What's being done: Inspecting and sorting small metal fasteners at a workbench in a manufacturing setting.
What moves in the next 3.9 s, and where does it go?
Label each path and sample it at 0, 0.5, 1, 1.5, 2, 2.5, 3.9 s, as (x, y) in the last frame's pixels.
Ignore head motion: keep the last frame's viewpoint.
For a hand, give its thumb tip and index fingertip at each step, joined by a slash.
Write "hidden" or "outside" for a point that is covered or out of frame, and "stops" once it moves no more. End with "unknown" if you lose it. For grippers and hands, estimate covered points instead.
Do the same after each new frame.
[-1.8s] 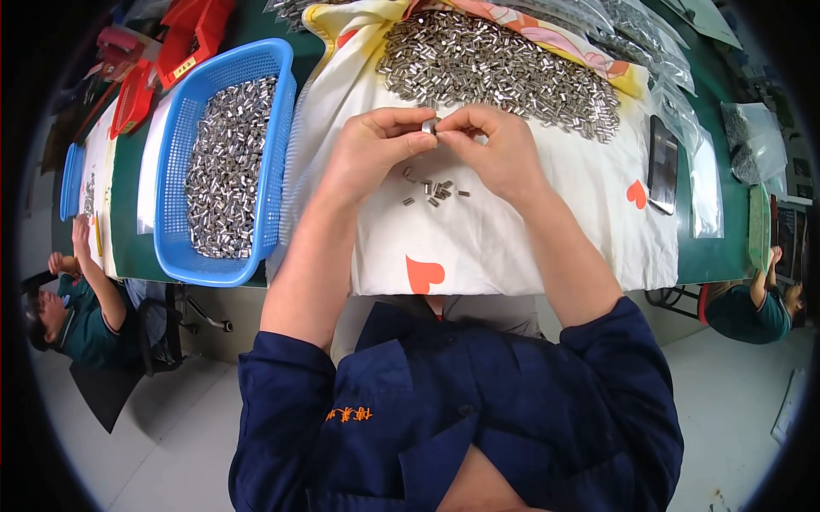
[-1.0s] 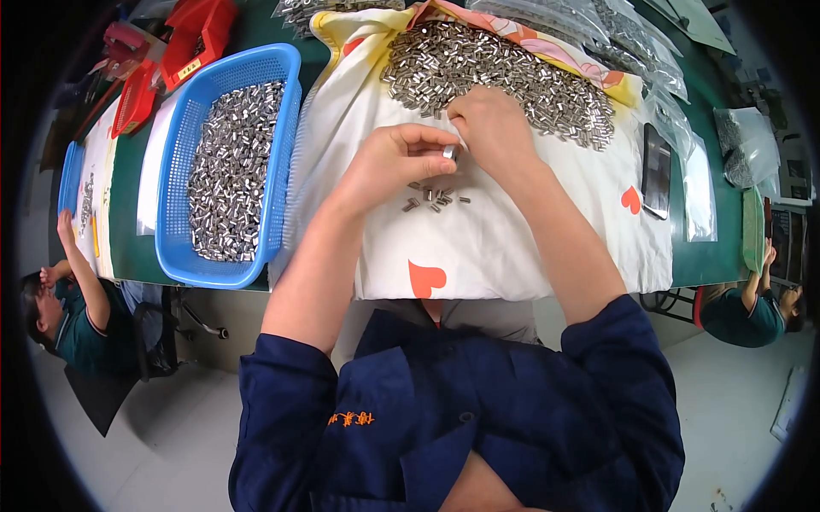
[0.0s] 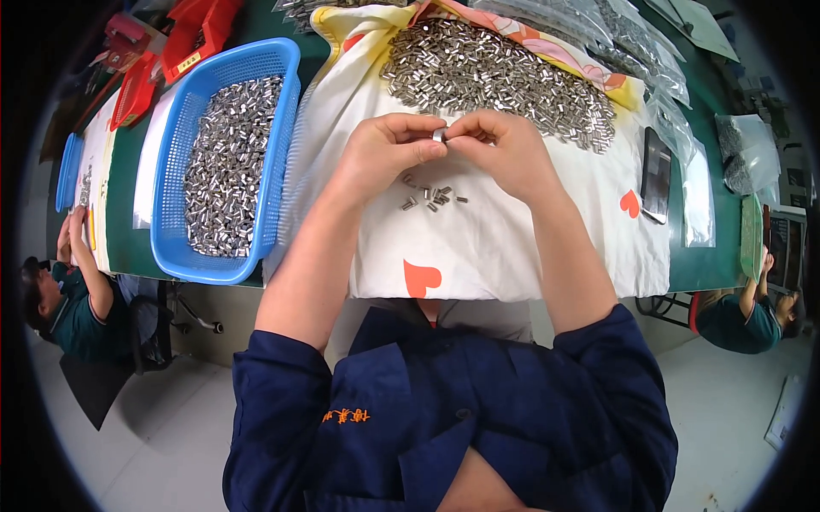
round metal ring gauge: (439, 136) (447, 142) (440, 135) (445, 142) (454, 154) (439, 132) (435, 127)
left hand: (437, 144)/(439, 125) (445, 152)/(448, 134) (437, 141)/(440, 122) (440, 148)/(445, 129) (450, 165)/(456, 146) (438, 142)/(439, 119) (429, 135)/(432, 112)
right hand: (455, 142)/(454, 136) (467, 117)/(471, 115) (457, 141)/(452, 136) (457, 142)/(455, 136) (466, 119)/(461, 115) (455, 139)/(454, 134) (452, 134)/(450, 127)

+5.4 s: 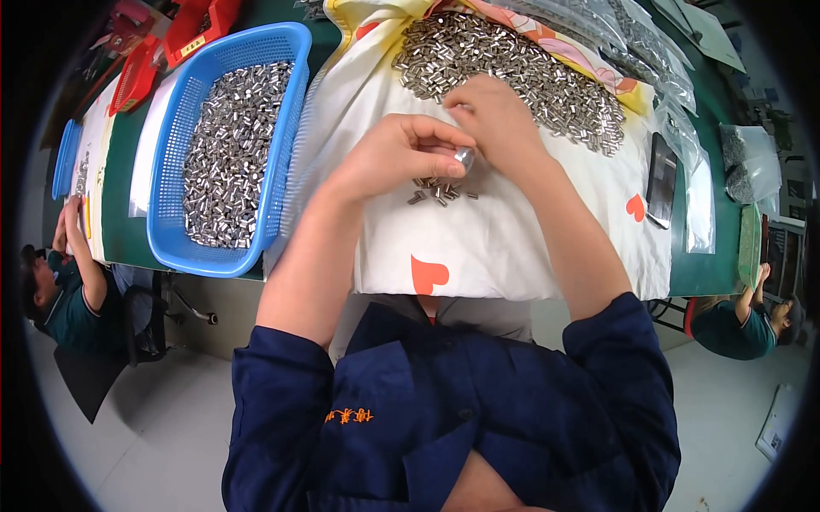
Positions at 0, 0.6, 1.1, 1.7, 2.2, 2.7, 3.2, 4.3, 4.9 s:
round metal ring gauge: (464, 159) (450, 126) (459, 148) (446, 122) (448, 124) (451, 129) (473, 163) (481, 199) (477, 119)
left hand: (459, 169)/(470, 149) (448, 136)/(449, 114) (456, 158)/(459, 139) (444, 127)/(447, 104) (445, 132)/(446, 113) (448, 138)/(451, 118) (469, 175)/(473, 154) (475, 215)/(482, 192) (465, 136)/(467, 114)
right hand: (462, 107)/(455, 103) (466, 135)/(467, 131) (479, 130)/(475, 118) (471, 128)/(467, 121) (467, 135)/(467, 132) (470, 138)/(471, 131) (471, 100)/(466, 95) (500, 93)/(497, 85) (482, 134)/(480, 126)

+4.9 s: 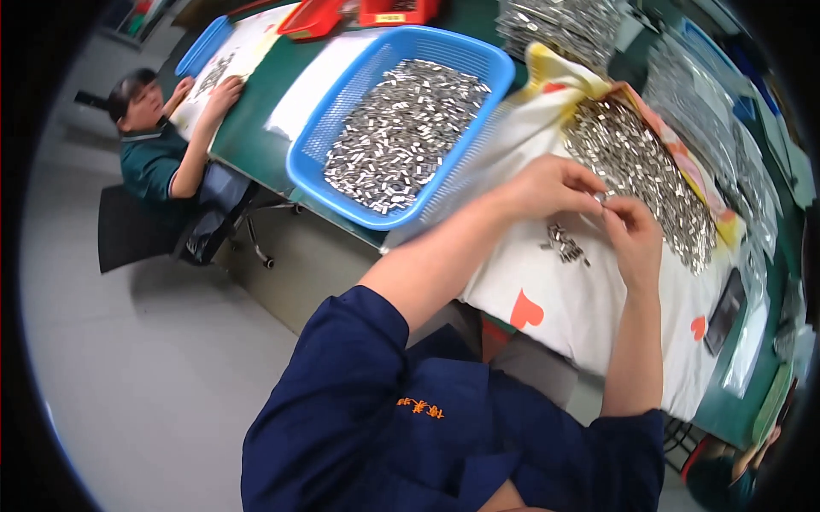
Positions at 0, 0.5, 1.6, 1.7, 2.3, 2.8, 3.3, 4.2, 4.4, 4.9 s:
round metal ring gauge: (601, 198) (593, 194) (581, 186) (588, 195) (585, 200) (581, 205) (583, 197) (589, 230) (584, 226) (584, 200)
small metal sleeve: hidden hidden hidden hidden hidden (613, 195) (591, 199) hidden hidden hidden
left hand: (588, 208)/(593, 191) (588, 206)/(590, 188) (580, 198)/(584, 184) (584, 200)/(590, 186) (582, 206)/(588, 192) (577, 214)/(586, 201) (580, 203)/(586, 189) (583, 238)/(591, 224) (580, 233)/(590, 220) (581, 202)/(586, 186)
right hand: (600, 213)/(600, 205) (599, 209)/(600, 202) (606, 201)/(604, 193) (598, 211)/(598, 202) (594, 213)/(595, 208) (611, 203)/(613, 199) (600, 207)/(597, 201) (604, 196)/(605, 187) (596, 200)/(594, 193) (597, 211)/(596, 203)

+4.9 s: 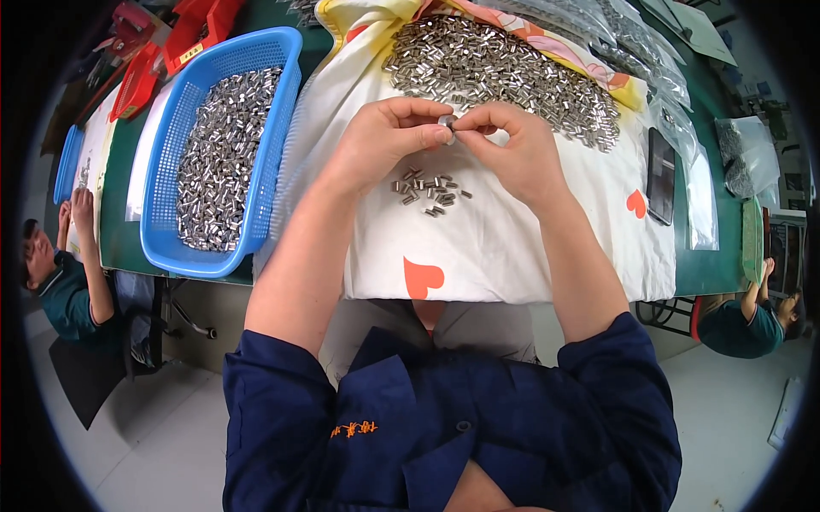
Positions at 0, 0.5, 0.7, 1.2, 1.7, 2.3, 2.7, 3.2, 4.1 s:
left hand: (443, 132)/(446, 112) (448, 146)/(451, 126) (451, 150)/(454, 132) (444, 134)/(449, 115) (446, 139)/(449, 121) (453, 154)/(456, 136) (446, 136)/(449, 119) (444, 133)/(446, 114) (446, 145)/(449, 129)
right hand: (465, 133)/(462, 126) (471, 138)/(469, 130) (489, 121)/(492, 117) (469, 139)/(469, 133) (465, 143)/(465, 136) (481, 121)/(481, 115) (476, 124)/(472, 119) (462, 135)/(462, 128) (494, 134)/(492, 131)

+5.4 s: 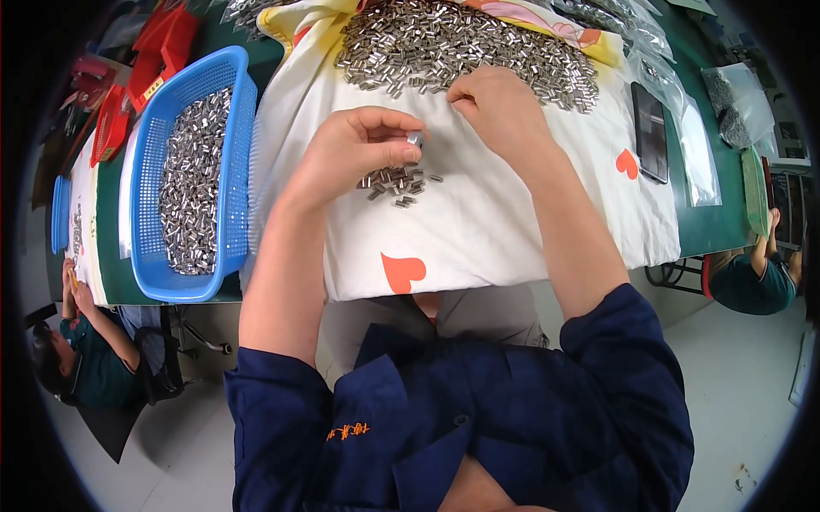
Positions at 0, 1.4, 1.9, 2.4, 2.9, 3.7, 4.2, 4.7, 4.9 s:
round metal ring gauge: (414, 138) (411, 132) (412, 125) (402, 113) (411, 129) (403, 122) (378, 110) (373, 107) (388, 99)
small metal sleeve: hidden hidden hidden hidden (452, 79) (410, 122) hidden hidden hidden
left hand: (412, 150)/(416, 128) (406, 140)/(413, 121) (414, 143)/(419, 122) (401, 122)/(401, 102) (406, 133)/(408, 112) (396, 130)/(403, 106) (362, 112)/(372, 87) (353, 108)/(367, 84) (357, 93)/(377, 74)
right hand: (464, 101)/(461, 96) (429, 126)/(440, 104) (448, 99)/(446, 93) (423, 118)/(418, 113) (447, 94)/(447, 83) (413, 118)/(416, 108) (411, 125)/(397, 109) (402, 128)/(400, 103) (416, 116)/(415, 92)

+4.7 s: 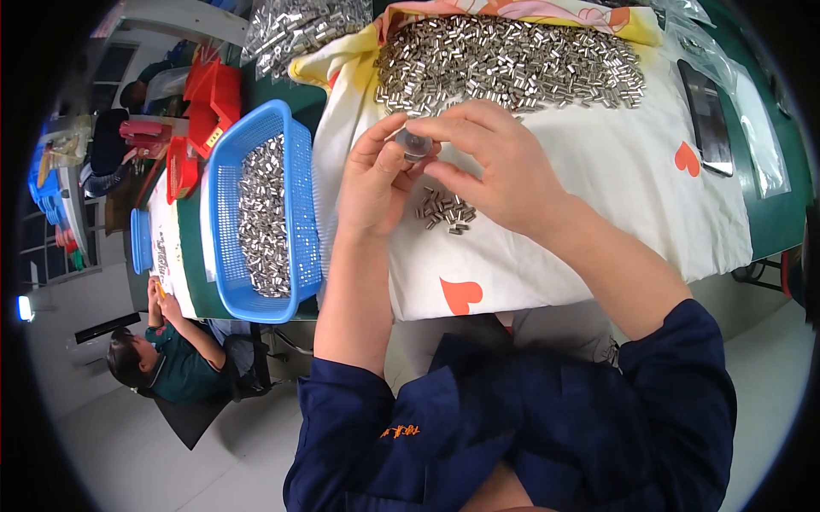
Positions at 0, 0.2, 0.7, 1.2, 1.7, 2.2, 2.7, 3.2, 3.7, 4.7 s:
round metal ring gauge: (413, 143) (422, 136) (497, 160) (600, 177) (601, 188) (601, 176) (608, 154) (552, 139) (470, 163) (478, 178)
small metal sleeve: hidden hidden hidden hidden hidden (611, 183) (616, 164) (639, 153) (708, 44) hidden
left hand: (393, 148)/(403, 121) (390, 136)/(407, 112) (492, 171)/(491, 128) (600, 174)/(602, 150) (600, 185)/(601, 161) (604, 176)/(595, 146) (617, 172)/(608, 137) (564, 153)/(559, 128) (480, 177)/(472, 142) (476, 196)/(476, 160)
right hand: (440, 163)/(431, 140) (448, 151)/(441, 129) (532, 172)/(519, 127) (627, 178)/(606, 148) (627, 193)/(618, 176) (619, 184)/(615, 172) (632, 174)/(633, 162) (658, 156)/(657, 145) (713, 56)/(713, 53) (482, 97)/(481, 94)

